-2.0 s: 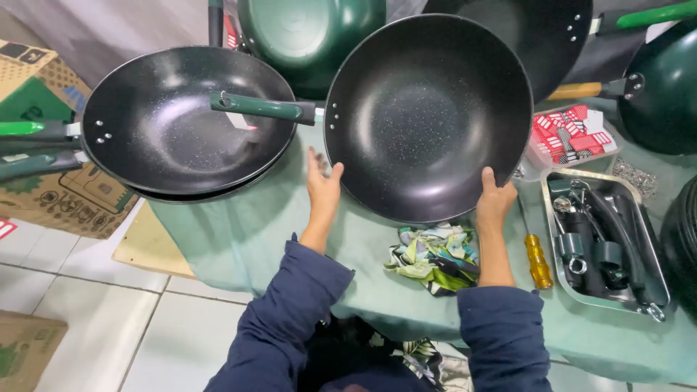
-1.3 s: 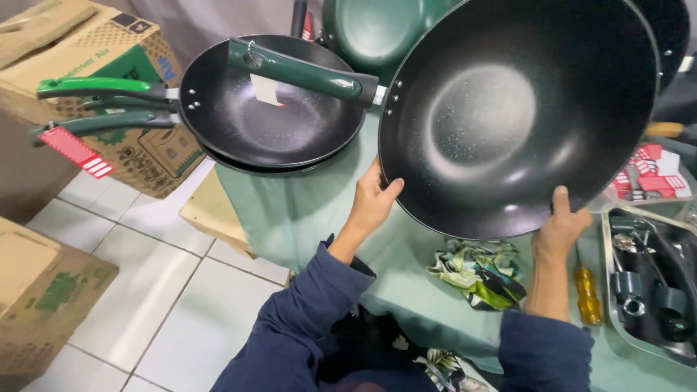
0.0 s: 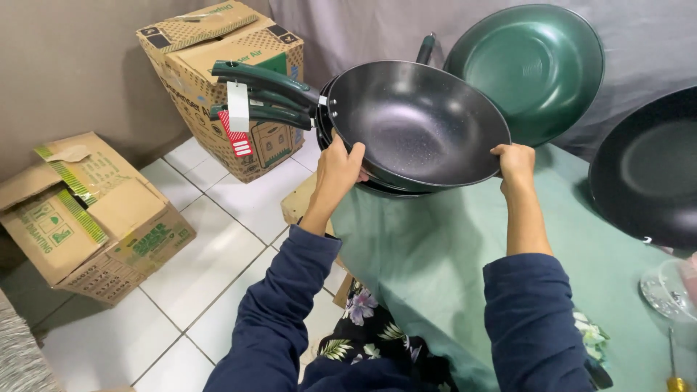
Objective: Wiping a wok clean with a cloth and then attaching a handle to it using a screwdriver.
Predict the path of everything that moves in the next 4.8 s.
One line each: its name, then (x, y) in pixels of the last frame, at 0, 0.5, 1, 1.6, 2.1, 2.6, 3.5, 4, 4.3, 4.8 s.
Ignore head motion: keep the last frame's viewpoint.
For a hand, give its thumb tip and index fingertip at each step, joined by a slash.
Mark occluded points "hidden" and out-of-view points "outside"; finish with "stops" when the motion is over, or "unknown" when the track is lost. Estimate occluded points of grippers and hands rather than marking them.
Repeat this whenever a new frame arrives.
black wok with green handle: (417, 125) (402, 127) (397, 125) (391, 134) stops
floral cloth: (590, 343) (590, 343) (590, 343) (566, 328) (686, 344) outside stops
left hand: (359, 148)/(353, 138) (351, 140)/(328, 126) (346, 137)/(321, 114) (526, 342)/(540, 313) (637, 356)/(657, 321) (680, 349)/outside outside outside outside outside
right hand: (493, 150)/(496, 148) (475, 152)/(481, 148) (478, 147)/(487, 143) (548, 349)/(570, 300) (680, 368)/(675, 322) outside outside outside outside outside

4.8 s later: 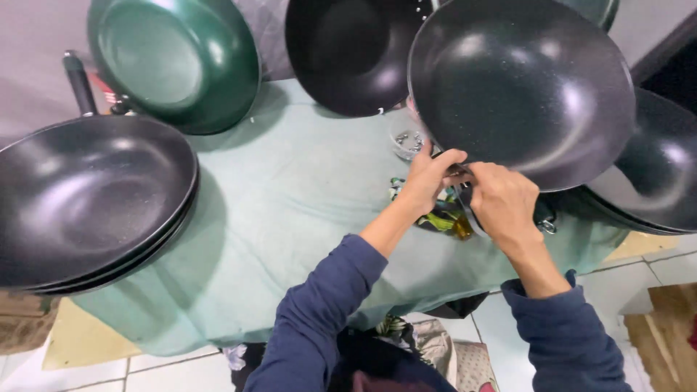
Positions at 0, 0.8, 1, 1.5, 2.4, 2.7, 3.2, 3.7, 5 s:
handleless green wok with black interior: (521, 93) (325, 185) (320, 190) (327, 206) (295, 169) (281, 199) (279, 191) (298, 175) (268, 165)
left hand: (466, 151)/(433, 138) (324, 233)/(320, 225) (322, 237)/(318, 228) (312, 253)/(299, 235) (273, 212)/(292, 228) (262, 222)/(279, 223) (296, 236)/(307, 246) (341, 224)/(352, 233) (310, 198)/(317, 184)
right hand: (481, 174)/(472, 170) (335, 241)/(336, 248) (335, 246)/(335, 251) (360, 264)/(359, 260) (337, 256)/(376, 209) (340, 255)/(369, 205) (373, 211)/(391, 189) (397, 173)/(395, 164) (402, 158)/(400, 149)

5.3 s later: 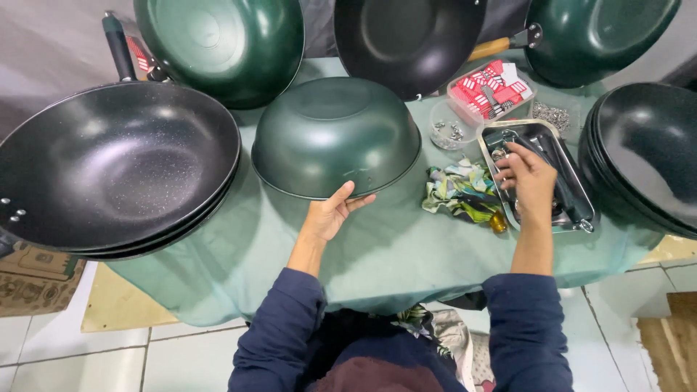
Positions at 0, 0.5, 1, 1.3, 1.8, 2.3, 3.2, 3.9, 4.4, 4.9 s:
black handle with metal bracket: (543, 159) (543, 159) (543, 159) (543, 159) (543, 159) (536, 157) (464, 188) (362, 251) (365, 252) (369, 247)
left hand: (349, 185)/(355, 171) (346, 187)/(351, 173) (342, 188)/(349, 176) (341, 188)/(348, 177) (340, 186)/(346, 176) (337, 187)/(344, 177) (338, 186)/(339, 172) (343, 191)/(340, 195) (339, 194)/(342, 193) (334, 192)/(338, 186)
right hand: (512, 156)/(512, 144) (552, 180)/(554, 170) (556, 158)/(557, 155) (553, 160)/(566, 169) (552, 165)/(551, 162) (527, 165)/(542, 154) (477, 183)/(471, 166) (392, 258)/(373, 235) (391, 276)/(373, 235) (377, 267)/(376, 232)

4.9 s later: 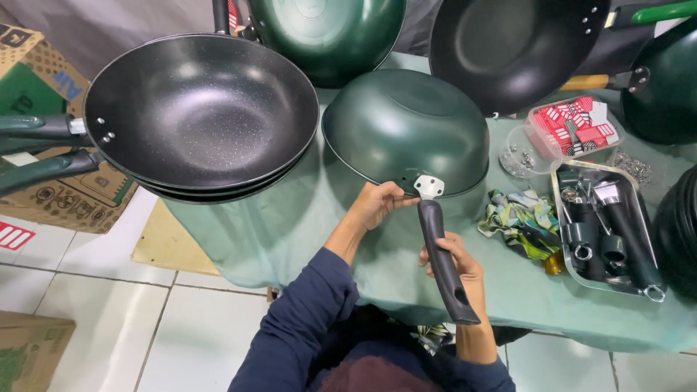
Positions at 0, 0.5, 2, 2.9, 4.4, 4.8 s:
black handle with metal bracket: (442, 255) (418, 252) (413, 256) (414, 255) (402, 261) (403, 263)
left hand: (398, 190)/(403, 185) (397, 194)/(405, 186) (415, 190)/(412, 178) (419, 189)/(413, 182) (411, 196)/(404, 181) (413, 196)/(406, 182)
right hand: (427, 274)/(437, 241) (403, 257)/(411, 238) (408, 260)/(409, 241) (409, 259)/(409, 239) (516, 159)/(512, 153) (514, 161)/(516, 154)

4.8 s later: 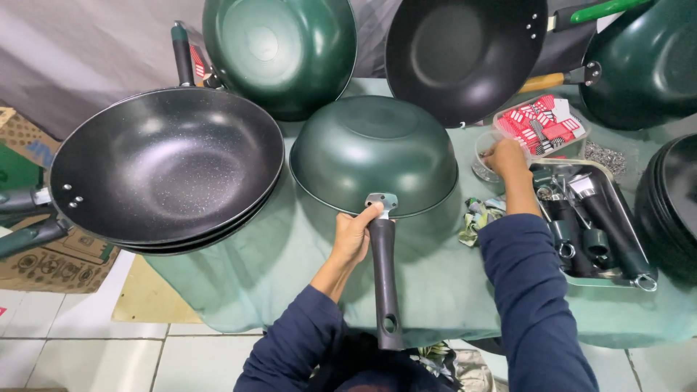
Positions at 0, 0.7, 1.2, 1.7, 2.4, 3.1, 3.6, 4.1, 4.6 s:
left hand: (384, 210)/(377, 197) (388, 209)/(380, 195) (385, 206)/(378, 194) (385, 203)/(377, 188) (382, 206)/(372, 189) (383, 208)/(376, 195) (378, 209)/(372, 199) (371, 205)/(375, 206) (377, 209)/(371, 198)
right hand: (486, 162)/(487, 155) (462, 206)/(463, 194) (408, 207)/(406, 190) (392, 192)/(388, 184) (428, 231)/(423, 226) (413, 204)/(408, 204) (426, 203)/(421, 207) (511, 163)/(502, 151) (490, 175)/(487, 170)

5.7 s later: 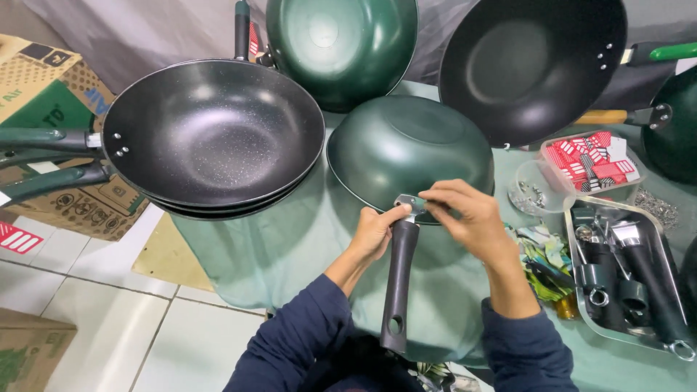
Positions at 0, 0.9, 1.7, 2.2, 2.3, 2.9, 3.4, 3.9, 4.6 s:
right hand: (428, 203)/(424, 196) (416, 200)/(407, 201) (413, 198)/(407, 200) (429, 196)/(416, 204) (434, 194)/(417, 202) (436, 192)/(419, 208) (417, 195)/(406, 195) (412, 193)/(406, 197) (410, 195)/(415, 197)

